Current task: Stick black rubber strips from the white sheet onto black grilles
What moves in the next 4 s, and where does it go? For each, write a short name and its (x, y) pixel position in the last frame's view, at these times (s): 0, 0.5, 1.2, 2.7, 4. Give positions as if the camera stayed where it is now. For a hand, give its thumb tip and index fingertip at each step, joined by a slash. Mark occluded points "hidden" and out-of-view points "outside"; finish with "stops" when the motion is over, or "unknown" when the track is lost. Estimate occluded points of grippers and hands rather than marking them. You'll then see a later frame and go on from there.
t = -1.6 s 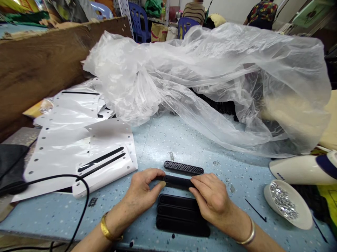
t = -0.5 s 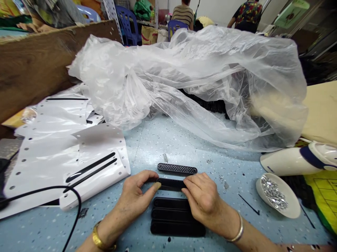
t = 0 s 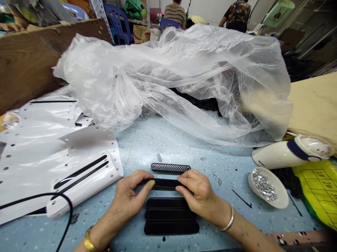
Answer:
thin black pick tool: (242, 198) (242, 198) (242, 198) (211, 191) (205, 190)
left hand: (152, 181)/(155, 181) (152, 179)/(155, 182) (152, 179)/(155, 178) (182, 187)/(183, 192) (181, 187)/(185, 188)
right hand: (180, 185)/(174, 182) (179, 188)/(175, 182) (196, 187)/(193, 180) (212, 191)/(209, 198) (200, 188)/(198, 195)

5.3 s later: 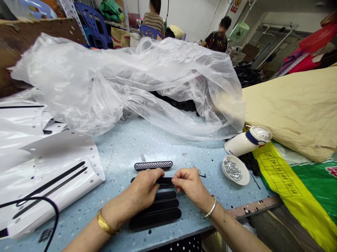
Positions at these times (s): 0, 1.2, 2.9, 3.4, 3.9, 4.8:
black grille with rubber strip: (154, 182) (154, 182) (155, 180) (156, 188) stops
folded white backing sheet: (53, 184) (53, 184) (53, 184) (52, 190) outside (15, 156)
white sheet of black rubber strips: hidden hidden hidden hidden (14, 192) (50, 217)
left hand: (155, 183)/(164, 182) (156, 184)/(164, 181) (158, 187)/(169, 187) (67, 218)/(74, 190) outside (29, 181)/(16, 165)
right hand: (172, 180)/(174, 185) (174, 179)/(177, 185) (168, 175)/(169, 184) (169, 182)/(169, 186) (100, 227)/(99, 235) outside

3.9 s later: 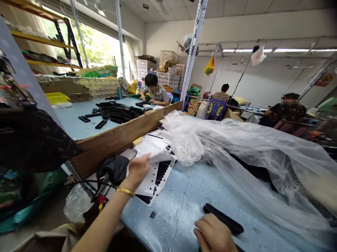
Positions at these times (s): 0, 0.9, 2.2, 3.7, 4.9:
black rubber strip: hidden hidden outside (240, 229) (222, 208)
folded white backing sheet: (154, 152) (153, 157) (155, 165) stops
white sheet of black rubber strips: (161, 175) (156, 200) (170, 208) (176, 189) (176, 189)
left hand: (147, 160)/(151, 155) (156, 173)/(155, 162) outside (213, 208)/(209, 208) (212, 204)/(213, 204)
right hand: (198, 227)/(193, 233) outside/(156, 241) outside/(155, 251) (257, 249)/(248, 233) (235, 217)/(229, 210)

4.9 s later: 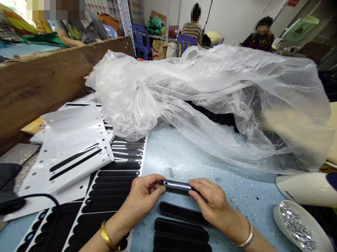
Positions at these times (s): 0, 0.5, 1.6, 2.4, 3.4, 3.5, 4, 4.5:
black lattice grille: (179, 189) (179, 189) (178, 189) (181, 189) (181, 188) (181, 188) (184, 206) (181, 203)
black grille with rubber strip: (181, 229) (181, 229) (181, 229) (181, 229) (181, 229) (181, 229) (188, 229) (177, 220)
black grille with rubber strip: (182, 244) (182, 244) (182, 244) (182, 244) (182, 244) (182, 244) (186, 242) (177, 230)
black grille with rubber strip: outside outside outside outside outside outside outside (177, 242)
black rubber strip: (179, 185) (179, 186) (179, 186) (183, 186) (183, 186) (183, 187) (186, 209) (181, 209)
left hand: (166, 187)/(169, 183) (166, 186)/(169, 183) (169, 180)/(168, 183) (154, 204)/(182, 186) (154, 202)/(179, 186) (154, 202)/(179, 186) (186, 248)/(201, 214) unknown
right hand: (194, 191)/(186, 185) (194, 191)/(188, 186) (191, 190)/(186, 187) (192, 191)/(187, 186) (202, 194)/(196, 186) (211, 188)/(205, 184) (203, 206)/(201, 208) (176, 219)/(179, 207)

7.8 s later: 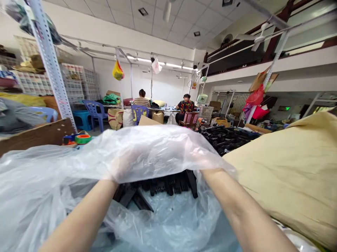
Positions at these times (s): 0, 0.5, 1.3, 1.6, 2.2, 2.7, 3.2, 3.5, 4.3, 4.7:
large translucent plastic bag: (137, 161) (139, 167) (104, 237) stops
left hand: (139, 156)/(137, 150) (137, 162)/(134, 157) (152, 244)/(152, 227) outside outside outside unknown

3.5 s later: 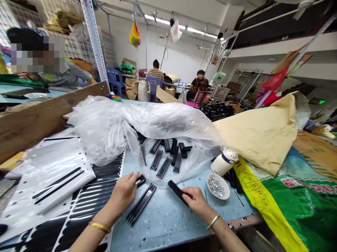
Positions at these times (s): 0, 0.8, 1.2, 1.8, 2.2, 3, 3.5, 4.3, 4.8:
black lattice grille: (179, 193) (159, 214) (164, 214) (160, 217) (160, 217) (158, 216) (157, 213) stops
black lattice grille: (141, 204) (154, 201) (163, 198) (160, 199) (160, 202) (158, 208) (157, 204) stops
black lattice grille: (134, 184) (128, 189) (128, 189) (128, 189) (128, 189) (128, 189) (131, 187) (158, 199) (157, 200)
black lattice grille: (164, 167) (164, 167) (164, 167) (164, 167) (164, 167) (164, 167) (162, 158) stops
left hand: (137, 187)/(142, 180) (147, 209)/(154, 198) (153, 201)/(165, 196) (139, 225)/(150, 205) (144, 222)/(148, 208) (139, 212)/(145, 196) (129, 191)/(133, 184) (146, 195)/(152, 195) (156, 159)/(155, 156)
right hand: (183, 194)/(180, 198) (164, 221)/(161, 211) (170, 195)/(169, 193) (170, 205)/(169, 196) (169, 211)/(171, 194) (166, 219)/(170, 204) (160, 164)/(162, 165) (171, 196)/(168, 194) (166, 161)/(162, 159)

